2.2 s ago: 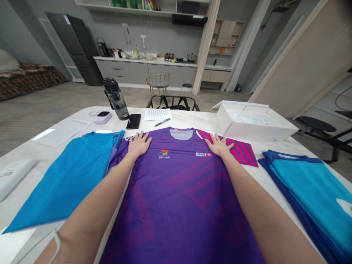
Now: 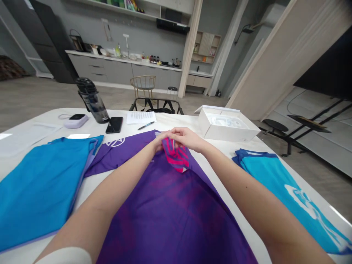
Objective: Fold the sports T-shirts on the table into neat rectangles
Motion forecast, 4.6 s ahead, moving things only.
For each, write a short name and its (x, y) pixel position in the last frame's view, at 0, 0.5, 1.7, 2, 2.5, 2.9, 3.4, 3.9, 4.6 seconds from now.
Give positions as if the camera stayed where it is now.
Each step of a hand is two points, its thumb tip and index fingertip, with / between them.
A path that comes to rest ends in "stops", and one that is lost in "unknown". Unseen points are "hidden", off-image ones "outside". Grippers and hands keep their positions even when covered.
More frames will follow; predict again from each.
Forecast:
purple sports T-shirt with pink-striped sleeve: (169, 194) (163, 194) (157, 190) (156, 190) (160, 192) (159, 195) (160, 194) (155, 190) (151, 192)
left hand: (172, 131)/(174, 136) (163, 157)/(159, 158) (152, 134)/(151, 137) (146, 137)/(146, 133) unknown
right hand: (170, 136)/(171, 138) (174, 138)/(173, 135) (182, 127)/(181, 128) (178, 130)/(179, 126) (175, 154)/(175, 147) (182, 187)/(179, 176) (191, 205)/(187, 189) (215, 223)/(212, 213) outside

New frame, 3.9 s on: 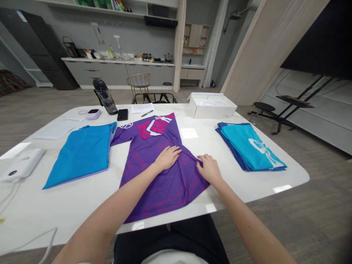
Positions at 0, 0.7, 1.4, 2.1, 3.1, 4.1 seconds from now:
purple sports T-shirt with pink-striped sleeve: (159, 158) (157, 157) (156, 159) (155, 157) (154, 156) (154, 153)
left hand: (178, 156)/(182, 151) (190, 175)/(193, 173) (167, 201)/(170, 200) (167, 190)/(169, 189) (119, 130)/(120, 131) (134, 124)/(136, 121)
right hand: (199, 162)/(198, 159) (198, 182)/(195, 172) (203, 202)/(194, 201) (185, 183)/(185, 185) (140, 133)/(141, 136) (142, 110)/(142, 112)

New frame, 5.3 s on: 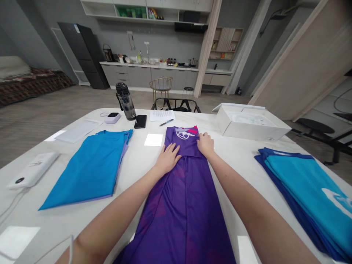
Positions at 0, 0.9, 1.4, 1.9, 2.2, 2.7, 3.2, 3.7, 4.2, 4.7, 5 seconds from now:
purple sports T-shirt with pink-striped sleeve: (183, 176) (183, 185) (184, 188) (184, 187) (185, 193) (188, 194) (189, 194) (189, 192) (188, 183) (189, 182) (188, 179)
left hand: (180, 156)/(179, 147) (163, 193)/(161, 190) (152, 217)/(149, 214) (147, 253)/(144, 255) outside outside outside (169, 263)/(182, 255) (189, 235)/(188, 207) (193, 161)/(192, 157) (196, 153)/(195, 153)
right hand: (198, 139)/(198, 136) (173, 182)/(169, 179) (165, 202)/(160, 197) (165, 212)/(161, 209) (167, 238)/(166, 233) outside/(185, 260) outside/(189, 262) outside/(191, 250) (198, 148)/(201, 149) (199, 141)/(200, 142) (199, 135)/(199, 137)

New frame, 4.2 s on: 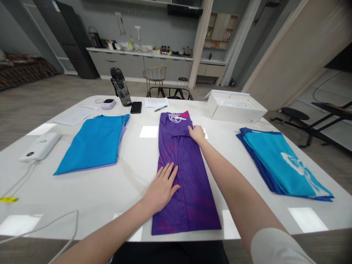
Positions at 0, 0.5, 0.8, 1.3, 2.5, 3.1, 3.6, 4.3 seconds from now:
left hand: (180, 185)/(179, 167) (184, 137)/(184, 135) (187, 131)/(187, 132) (180, 131)/(181, 127) (178, 167)/(180, 156) (176, 206)/(181, 183) (149, 199)/(166, 203) (160, 227)/(168, 226)
right hand: (189, 127)/(192, 129) (190, 123)/(192, 125) (190, 118)/(190, 120) (191, 119)/(192, 116) (181, 171)/(178, 159) (185, 202)/(180, 183) (214, 197)/(206, 200) (217, 222)/(216, 224)

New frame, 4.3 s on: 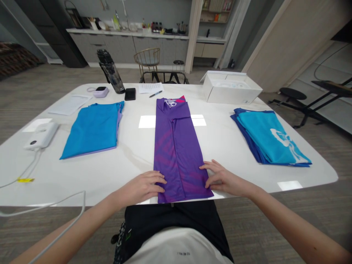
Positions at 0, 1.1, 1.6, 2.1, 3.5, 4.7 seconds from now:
purple sports T-shirt with pink-striped sleeve: (178, 141) (176, 130) (175, 112) (175, 117) stops
left hand: (160, 192)/(166, 192) (165, 122)/(165, 123) (163, 84)/(163, 86) (159, 95)/(159, 93) (174, 113)/(172, 109) (162, 136)/(164, 129)
right hand: (208, 187)/(207, 189) (191, 124)/(192, 128) (188, 88)/(187, 91) (185, 93)/(185, 97) (176, 113)/(177, 109) (186, 131)/(189, 126)

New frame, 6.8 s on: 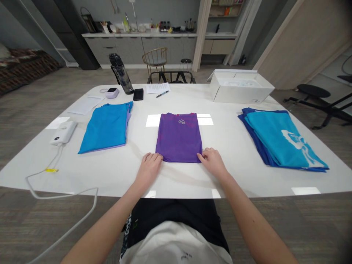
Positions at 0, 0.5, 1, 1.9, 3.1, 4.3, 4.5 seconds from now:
purple sports T-shirt with pink-striped sleeve: (179, 137) (180, 140) (181, 140) (190, 142) (287, 138) (284, 134) (284, 134)
left hand: (160, 162)/(164, 161) (165, 165)/(165, 159) (176, 137)/(173, 128) (176, 126)/(168, 119) (268, 115)/(263, 110) (209, 131)/(213, 129) (176, 129)/(179, 125)
right hand: (199, 154)/(203, 162) (200, 158)/(206, 162) (191, 125)/(196, 127) (202, 129)/(204, 129) (308, 123)/(308, 121) (213, 130)/(210, 127) (184, 131)/(181, 127)

